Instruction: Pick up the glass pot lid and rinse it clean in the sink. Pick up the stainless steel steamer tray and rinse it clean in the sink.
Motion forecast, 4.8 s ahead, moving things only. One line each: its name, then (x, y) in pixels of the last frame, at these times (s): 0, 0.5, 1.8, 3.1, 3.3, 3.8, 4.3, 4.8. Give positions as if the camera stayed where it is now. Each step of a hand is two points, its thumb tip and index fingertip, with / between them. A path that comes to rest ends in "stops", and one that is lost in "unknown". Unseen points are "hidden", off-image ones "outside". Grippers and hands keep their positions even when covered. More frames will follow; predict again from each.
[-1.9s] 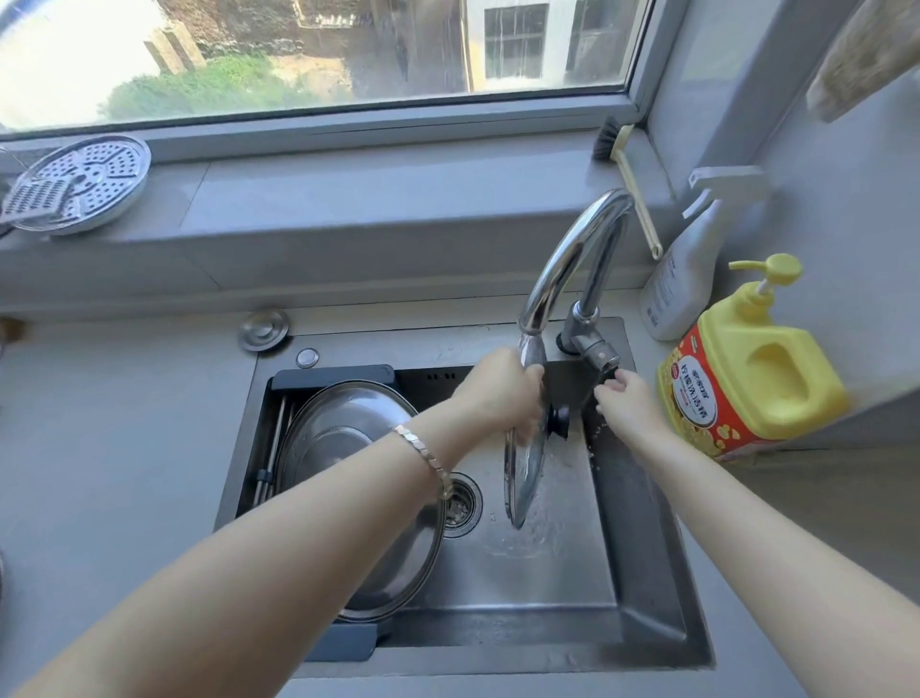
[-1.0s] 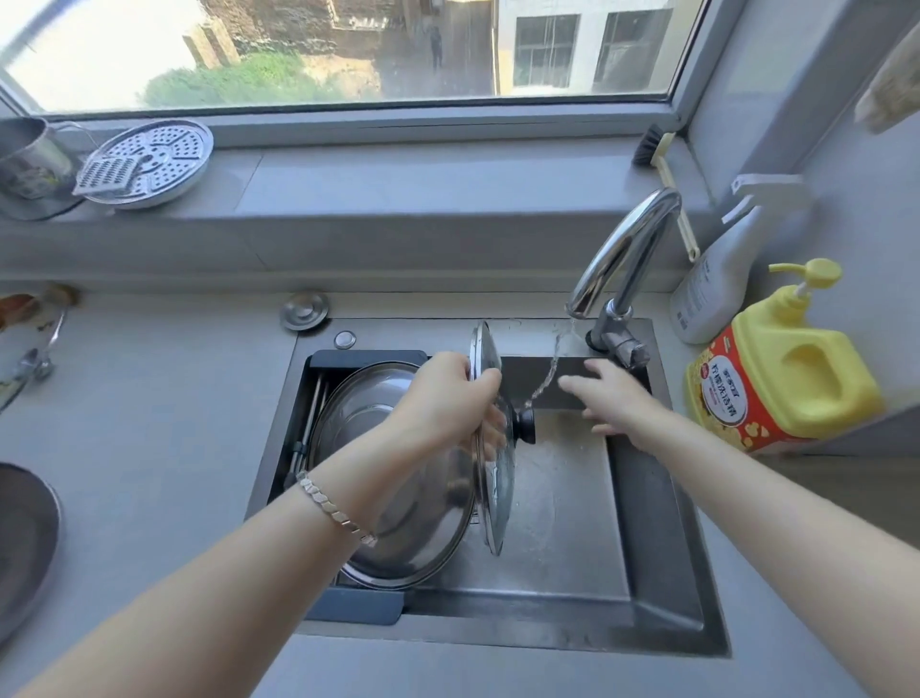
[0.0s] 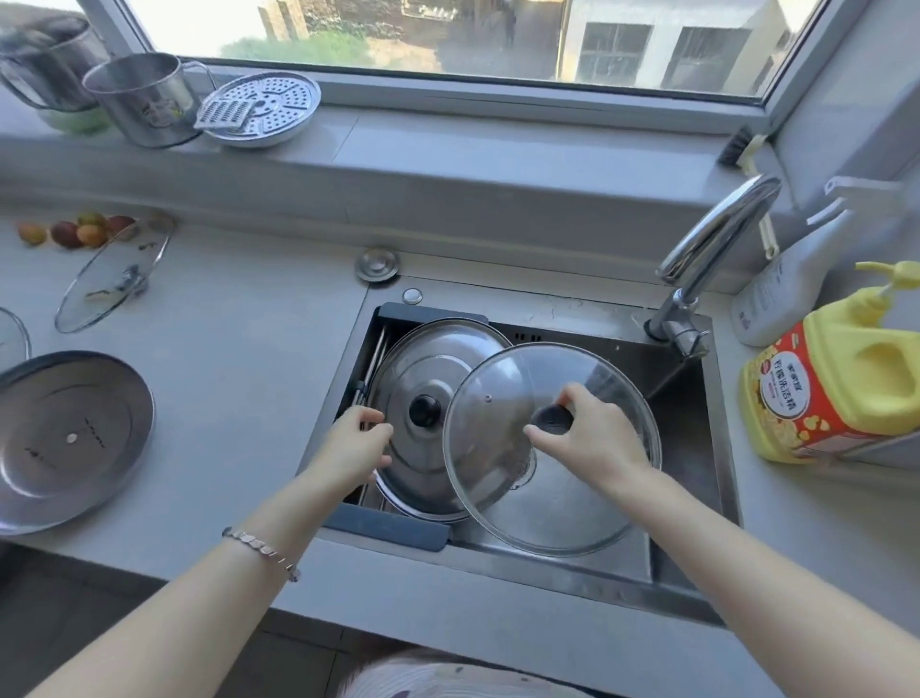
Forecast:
glass lid with black knob: (551, 446) (427, 421) (415, 418) stops
stainless steel lid with white knob: (60, 439) (60, 439) (112, 447) (520, 385) (563, 397) (575, 392) (585, 387) (602, 408)
chrome faucet handle: (690, 343) (690, 343) (690, 343) (690, 343) (690, 343) (692, 328) (696, 331) (716, 325)
left hand: (385, 426)/(388, 416) (307, 433)/(314, 423) outside (408, 279)/(417, 324) (479, 301)/(481, 332) (515, 293)/(509, 325) (526, 292)/(528, 320) (544, 298)/(552, 336)
right hand: (527, 424)/(557, 417) (405, 413)/(405, 391) (150, 399)/(172, 402) (659, 385)/(662, 369) (709, 384)/(701, 349) (709, 335)/(688, 326) (729, 382)/(722, 377) (562, 409)/(554, 359)

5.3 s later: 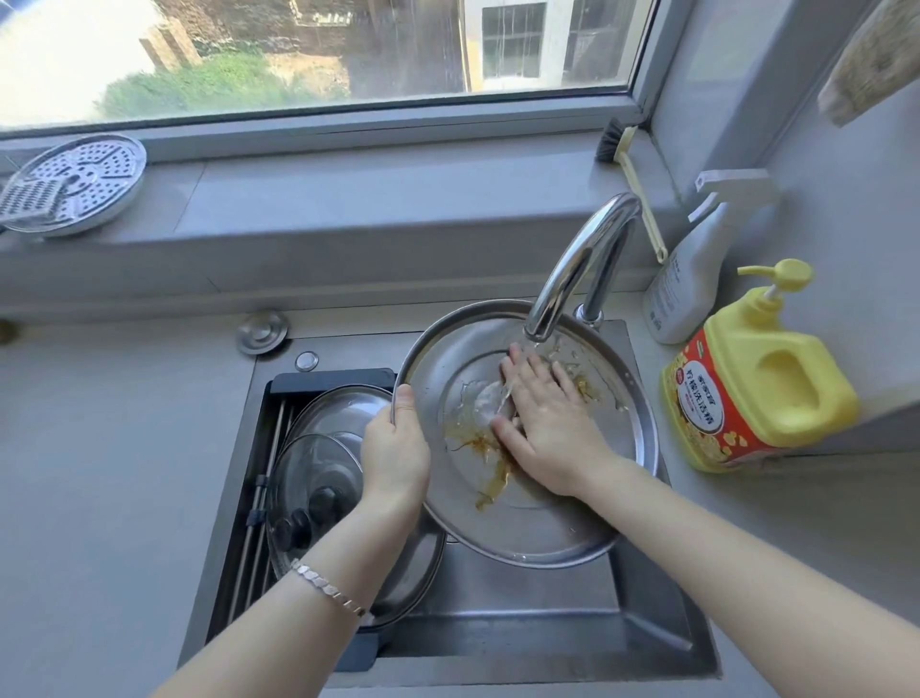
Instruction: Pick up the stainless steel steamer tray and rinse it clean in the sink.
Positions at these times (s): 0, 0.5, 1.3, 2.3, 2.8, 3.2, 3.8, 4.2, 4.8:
stainless steel lid with white knob: (525, 432) (537, 453) (464, 433) (504, 422) (524, 430) (506, 422) (541, 442) (549, 438) (513, 409)
left hand: (398, 376)/(426, 404) (404, 394)/(431, 410) (369, 379)/(388, 416) (383, 400)/(397, 423) (406, 406)/(418, 428) (392, 409)/(396, 434) (413, 406)/(411, 440) (422, 390)/(424, 445) (367, 380)/(379, 434)
right hand: (492, 419)/(497, 348) (453, 449)/(446, 378) (533, 437)/(531, 387) (450, 410)/(446, 348) (472, 473)/(457, 405) (514, 508)/(477, 453) (510, 395)/(542, 335) (474, 368)/(511, 316) (476, 541)/(443, 511)

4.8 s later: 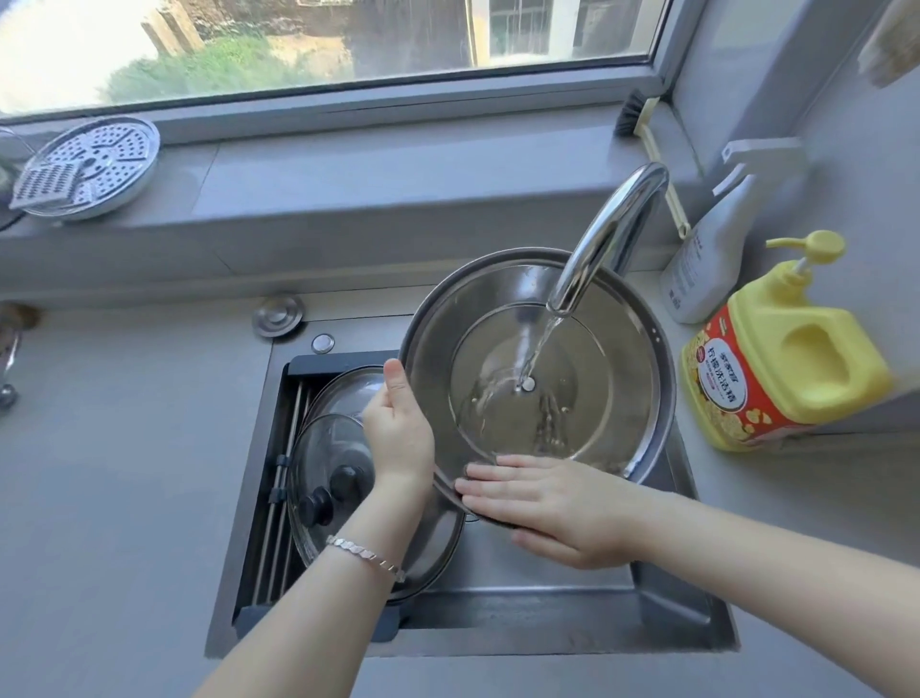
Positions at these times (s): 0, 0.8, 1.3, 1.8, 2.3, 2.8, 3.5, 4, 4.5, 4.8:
stainless steel lid with white knob: (536, 386) (460, 354) (474, 379) (470, 369) (476, 354) (474, 365) (460, 384) (498, 447) (616, 481) (570, 441)
left hand: (389, 357)/(402, 410) (324, 331)/(343, 396) (350, 317)/(366, 381) (475, 457)/(474, 457) (407, 412)/(404, 402) (383, 395)/(393, 390) (415, 458)/(404, 430) (394, 465)/(401, 455) (532, 425)/(509, 447) (541, 406)/(521, 435)
right hand: (500, 515)/(465, 487) (544, 483)/(513, 448) (573, 444)/(563, 435) (507, 470)/(490, 486) (462, 497)/(447, 482) (517, 476)/(507, 478) (525, 483)/(516, 483) (608, 468)/(568, 438) (699, 511)/(692, 495) (581, 390)/(571, 354)

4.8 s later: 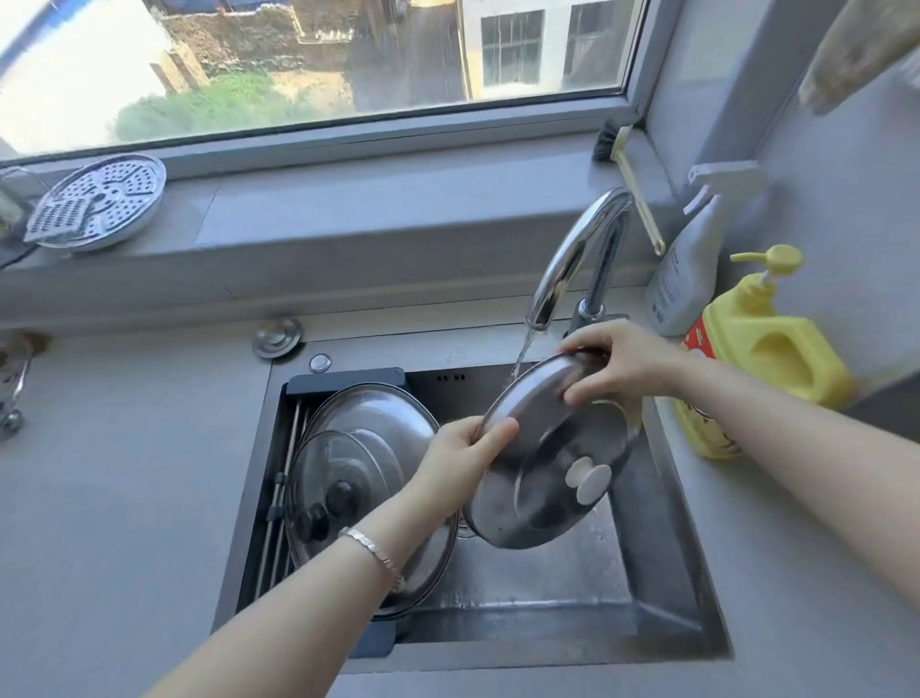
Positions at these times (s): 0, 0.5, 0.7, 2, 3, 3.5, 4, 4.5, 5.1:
stainless steel lid with white knob: (553, 449) (515, 459) (517, 454) (507, 442) (440, 397) (460, 406) (476, 428) (502, 446) (469, 436)
left hand: (522, 415)/(507, 446) (465, 381)/(496, 439) (485, 392)/(481, 459) (423, 372)/(458, 394) (348, 384)/(383, 391) (360, 393)/(386, 399) (373, 400)/(400, 403) (480, 431)/(494, 440) (439, 450)/(458, 445)
right hand: (563, 400)/(553, 366) (490, 355)/(484, 335) (530, 339)/(524, 345) (452, 368)/(458, 338) (486, 427)/(500, 373) (541, 391)/(537, 374) (548, 403)/(546, 391) (586, 437)/(603, 438) (537, 399)/(549, 370)

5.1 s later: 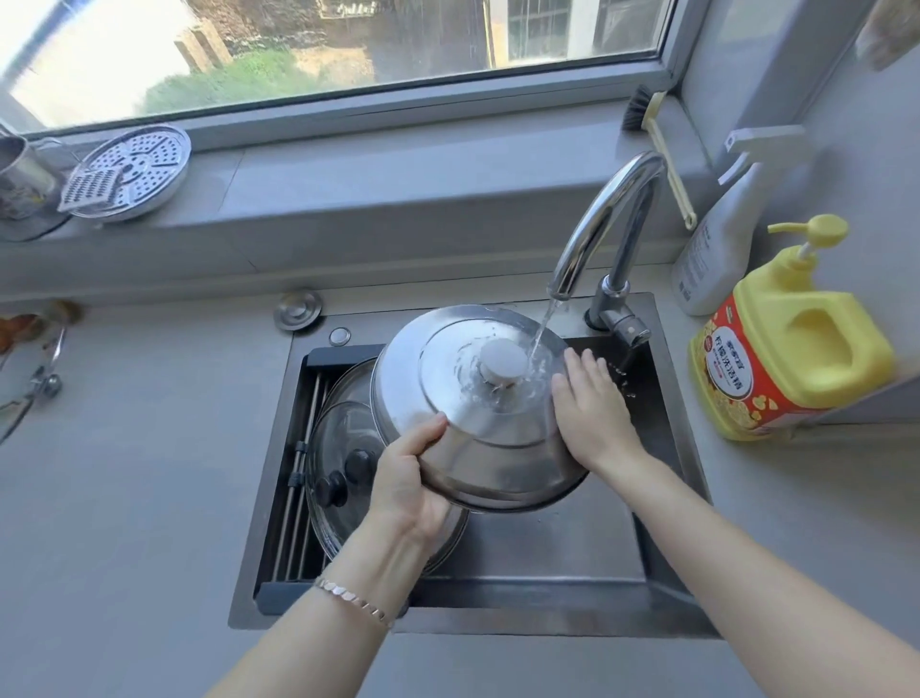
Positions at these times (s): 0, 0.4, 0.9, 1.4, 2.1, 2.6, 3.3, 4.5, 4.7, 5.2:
stainless steel lid with white knob: (486, 406) (486, 407) (490, 421) (506, 424) (517, 438) (490, 417) (536, 423) (513, 464) (484, 480) (393, 461)
left hand: (456, 419)/(475, 413) (450, 419)/(459, 409) (434, 441)/(459, 432) (446, 453)/(464, 422) (467, 439)/(478, 420) (446, 409)/(460, 399) (549, 348)/(541, 346) (349, 401)/(364, 409) (311, 463)/(318, 464) (218, 511)/(228, 502)
right hand: (556, 373)/(569, 345) (550, 380)/(576, 348) (550, 365)/(546, 329) (569, 318)/(560, 337) (535, 336)/(527, 330) (503, 336)/(523, 376) (597, 394)/(587, 401) (534, 442)/(520, 462) (469, 445)/(469, 450) (314, 472)/(323, 452)

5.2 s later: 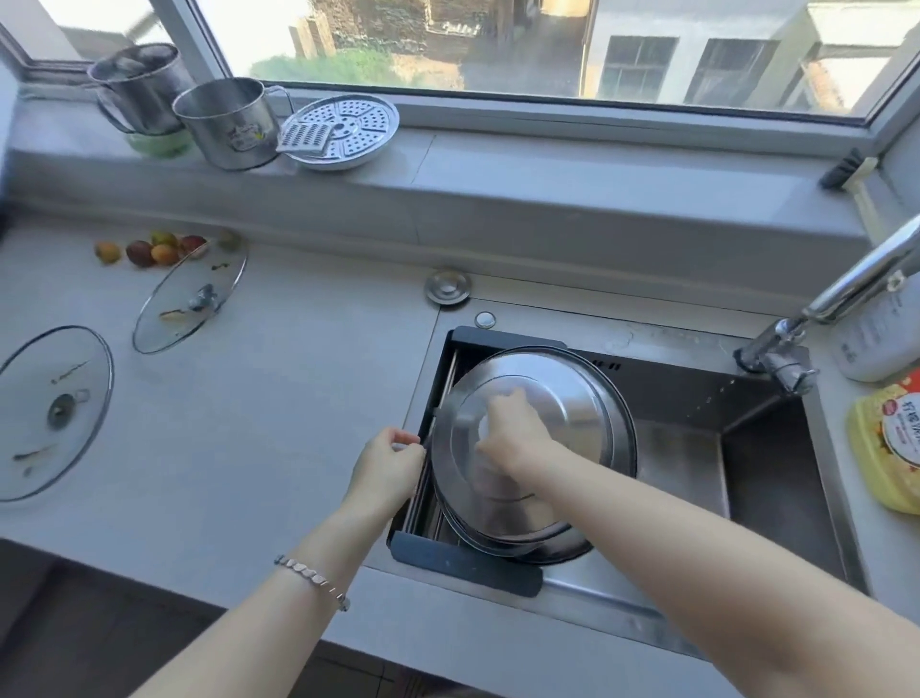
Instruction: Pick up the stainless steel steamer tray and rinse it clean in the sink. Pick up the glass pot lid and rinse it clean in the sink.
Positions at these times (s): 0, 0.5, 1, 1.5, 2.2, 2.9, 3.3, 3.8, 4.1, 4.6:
stainless steel lid with white knob: (520, 449) (512, 458) (495, 458) stops
glass lid with dark rim and metal center: (50, 412) (50, 412) (50, 412) (50, 412) (77, 414) (484, 463) (643, 447) (679, 415) (698, 409) (696, 410)
left hand: (414, 448)/(420, 442) (399, 445)/(410, 445) (267, 440)/(282, 431) (1, 429)/(13, 416) outside (385, 367)/(412, 414) (556, 357)/(578, 406) (606, 325)/(620, 370) (626, 322)/(643, 365) (626, 324)/(643, 369)
right hand: (487, 436)/(490, 420) (463, 456)/(469, 436) (371, 431)/(375, 426) (116, 403)/(145, 403) (123, 399)/(127, 386) (586, 414)/(574, 412) (805, 404)/(792, 385) (821, 379)/(796, 368) (853, 431)/(840, 413) (826, 385)/(800, 357)

